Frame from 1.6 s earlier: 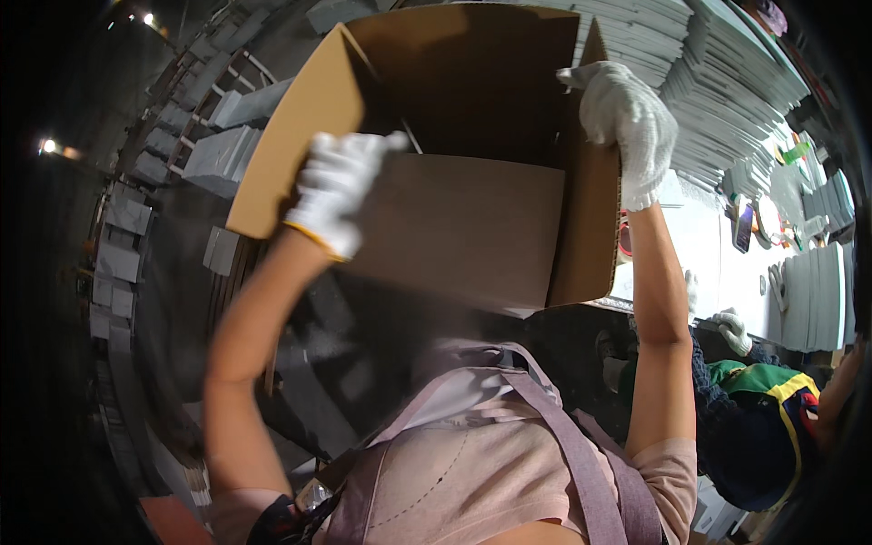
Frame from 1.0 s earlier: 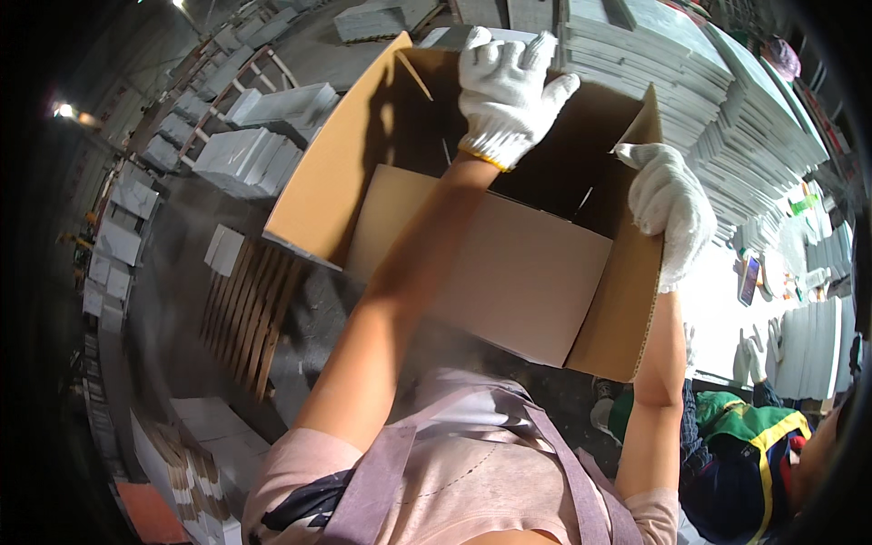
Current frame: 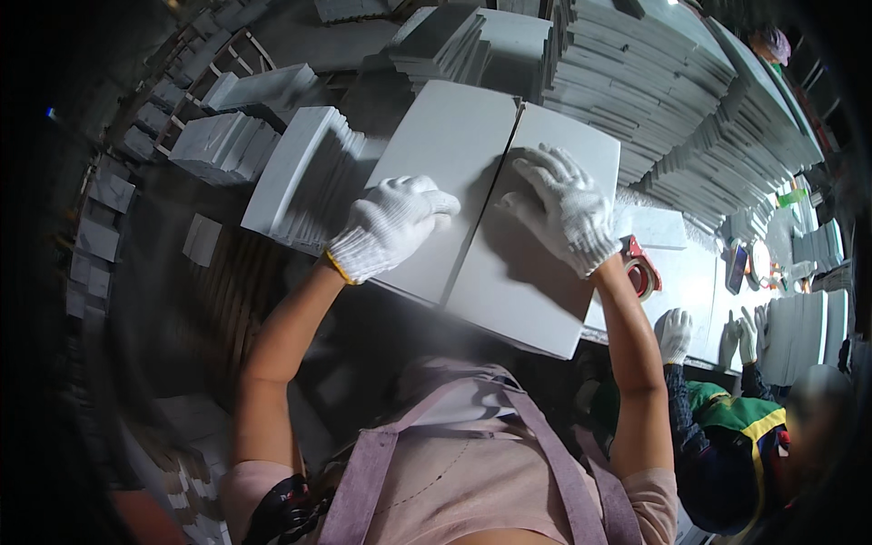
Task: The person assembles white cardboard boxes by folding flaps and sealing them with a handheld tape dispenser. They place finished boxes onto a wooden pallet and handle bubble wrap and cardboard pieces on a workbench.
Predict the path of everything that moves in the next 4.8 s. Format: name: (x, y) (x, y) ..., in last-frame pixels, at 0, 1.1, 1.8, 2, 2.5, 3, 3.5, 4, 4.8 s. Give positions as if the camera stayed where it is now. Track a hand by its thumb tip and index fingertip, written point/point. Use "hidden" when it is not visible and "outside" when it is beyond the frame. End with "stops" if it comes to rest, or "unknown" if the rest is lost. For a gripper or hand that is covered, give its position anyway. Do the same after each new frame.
white cardboard box with brown interior: (484, 211) (506, 238) (476, 224) (472, 220) (494, 221) (485, 214) (490, 214) (485, 206) (461, 184)
red tape dispenser: (638, 270) (638, 270) (638, 270) (633, 270) (659, 270) (521, 183) (516, 195) (508, 202) (505, 195)
left hand: (433, 225)/(443, 208) (490, 136)/(472, 105) (439, 104)/(422, 84) (437, 103)/(421, 85) (448, 106)/(425, 86) (460, 109)/(435, 89) (450, 116)/(434, 91) (435, 110)/(429, 82) (456, 168)/(479, 152)
right hand: (515, 201)/(531, 162) (599, 204)/(621, 159) (645, 251)/(669, 246) (638, 274)/(646, 265) (649, 273)/(648, 262) (548, 210)/(589, 160) (499, 245)/(522, 215) (495, 243)/(508, 210) (497, 259)/(507, 217)

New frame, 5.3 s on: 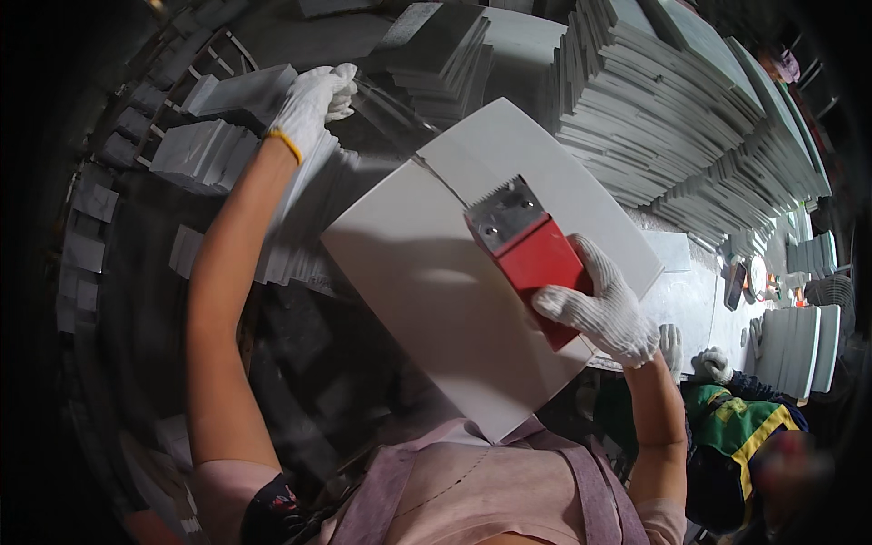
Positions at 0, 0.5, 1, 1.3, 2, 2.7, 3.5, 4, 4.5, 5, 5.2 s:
white cardboard box with brown interior: (484, 266) (485, 261) (464, 247) (459, 237) (603, 241) (603, 241) (475, 276) (490, 286) (490, 281) (480, 286) (473, 283)
red tape dispenser: (531, 259) (497, 235) (486, 227) (480, 218) hidden hidden (507, 257) (489, 282) (567, 343) (602, 408) (597, 411)
left hand: (365, 75)/(361, 86) (393, 129)/(382, 138) (390, 189)/(384, 183) (387, 165)/(387, 158) (661, 445)/(678, 437) (712, 358)/(740, 325) (453, 133)/(429, 140) (458, 136)/(437, 148) (458, 131)/(433, 143) (452, 128)/(416, 134) (445, 126)/(410, 132)
right hand: (524, 295)/(537, 257) (493, 262)/(517, 236) (491, 254)/(503, 236) (487, 250)/(497, 231) (515, 255)/(517, 223) (519, 237)/(525, 202) (504, 277)/(509, 255) (488, 307)/(507, 284) (573, 385)/(588, 344) (605, 446)/(620, 409) (599, 451)/(615, 415)

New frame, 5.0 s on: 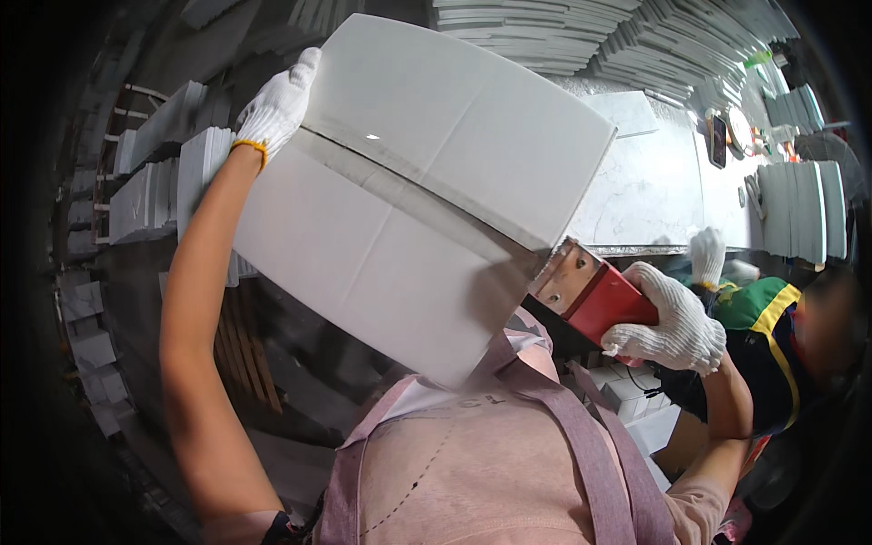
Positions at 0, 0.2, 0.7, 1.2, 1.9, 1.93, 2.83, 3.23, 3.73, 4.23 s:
white cardboard box with brown interior: (422, 198) (415, 197) (407, 200) (411, 170) (414, 146) (410, 144) (413, 153) (393, 148) (379, 148) (388, 159)
red tape dispenser: (590, 296) (587, 300) (576, 304) (552, 245) (566, 194) (569, 192) (576, 153) (586, 184) stops
left hand: (313, 52)/(294, 77) (308, 53)/(290, 77) (319, 60)/(308, 36) (538, 298)/(526, 263) (545, 294)/(526, 260) (546, 292)/(525, 259) (550, 280)/(546, 253) (313, 60)/(304, 31) (263, 56)/(259, 57) (270, 59)/(272, 76)
right hand: (602, 345)/(613, 292) (599, 352)/(611, 301) (585, 318)/(592, 302) (560, 277)/(568, 272) (553, 221)/(573, 220) (554, 213)/(575, 214) (571, 157)/(582, 150) (510, 168)/(540, 138) (495, 183)/(508, 165) (508, 173)/(511, 155)

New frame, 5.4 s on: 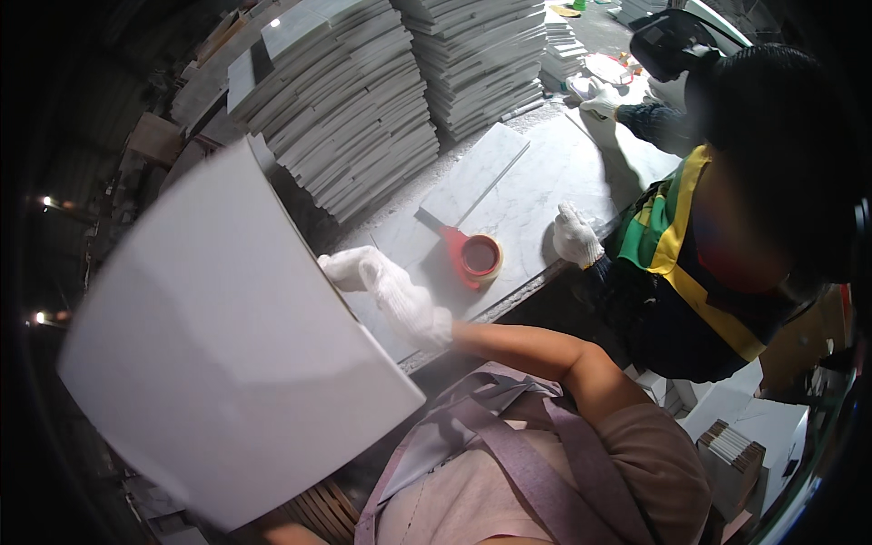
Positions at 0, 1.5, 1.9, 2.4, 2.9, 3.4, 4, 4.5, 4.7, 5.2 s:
white cardboard box with brown interior: (232, 341) (362, 323) (359, 311) (360, 302) (351, 339) (352, 321) (364, 343) (355, 341) (353, 331) (337, 346)
left hand: (143, 459)/(138, 422) (262, 406)/(265, 406) (304, 422)/(277, 377) (341, 434)/(352, 403) (394, 466)/(392, 452) (386, 445)/(392, 428) (383, 451)/(386, 432) (412, 471)/(382, 430) (441, 436)/(406, 388) (435, 372)/(399, 354)
right hand: (364, 267)/(329, 269) (475, 224)/(468, 234) (457, 230)/(463, 223) (466, 234)/(467, 231) (457, 259)/(453, 267) (476, 254)/(495, 194) (500, 305)/(510, 279) (465, 288)/(468, 263) (465, 290)/(465, 263) (505, 268)/(496, 262)

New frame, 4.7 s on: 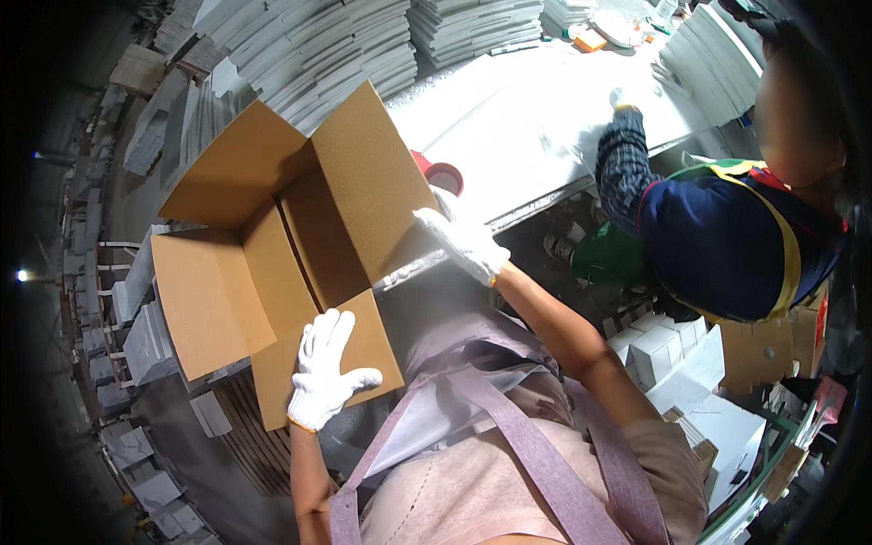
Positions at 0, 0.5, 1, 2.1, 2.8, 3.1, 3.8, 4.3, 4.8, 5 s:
white cardboard box with brown interior: (293, 252) (281, 271) (284, 278) (271, 268) (280, 284) (253, 320) (248, 291) (245, 290) (233, 300) (233, 300)
red tape dispenser: (437, 176) (437, 176) (437, 176) (437, 176) (437, 176) (437, 176) (463, 161) (500, 139) (510, 135) (513, 134)
left hand: (380, 379)/(347, 321) (382, 307)/(345, 284) (377, 337)/(355, 307) (357, 345)/(348, 329) (350, 364)/(340, 352) (346, 360)/(324, 347) (325, 309)/(322, 323) (318, 301)/(315, 306) (317, 338)/(278, 320) (323, 322)/(288, 303)
right hand: (419, 215)/(425, 188) (468, 197)/(459, 191) (344, 148)/(352, 97) (288, 132)/(300, 130) (380, 147)/(385, 119) (500, 216)/(514, 179) (461, 188)/(466, 165) (479, 145)/(480, 115) (239, 333)/(253, 276) (328, 349)/(351, 292)

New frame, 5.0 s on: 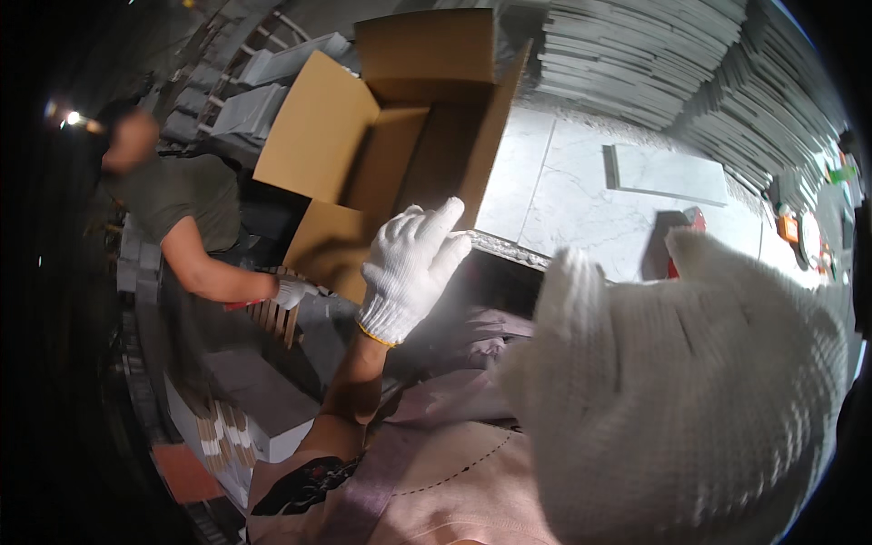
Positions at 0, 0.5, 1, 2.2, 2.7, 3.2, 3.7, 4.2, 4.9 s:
clear plastic bags: hidden hidden hidden (349, 485) (333, 472) (350, 496) (354, 490) (359, 486) (381, 493)
left hand: (467, 244)/(454, 203) (468, 248)/(472, 228) (487, 342)/(505, 342) (471, 451)/(473, 465) (405, 489)/(410, 495) (349, 512)/(387, 510) (372, 504)/(377, 501) (347, 502)/(361, 499) (403, 529)/(402, 523)
right hand: (553, 311)/(603, 286) (579, 352)/(577, 343) (520, 357)/(526, 352) (334, 479)/(313, 489) (324, 491)/(325, 488) (353, 488)/(353, 484) (343, 492)/(346, 493) (361, 478)/(375, 489) (359, 481)/(367, 484)

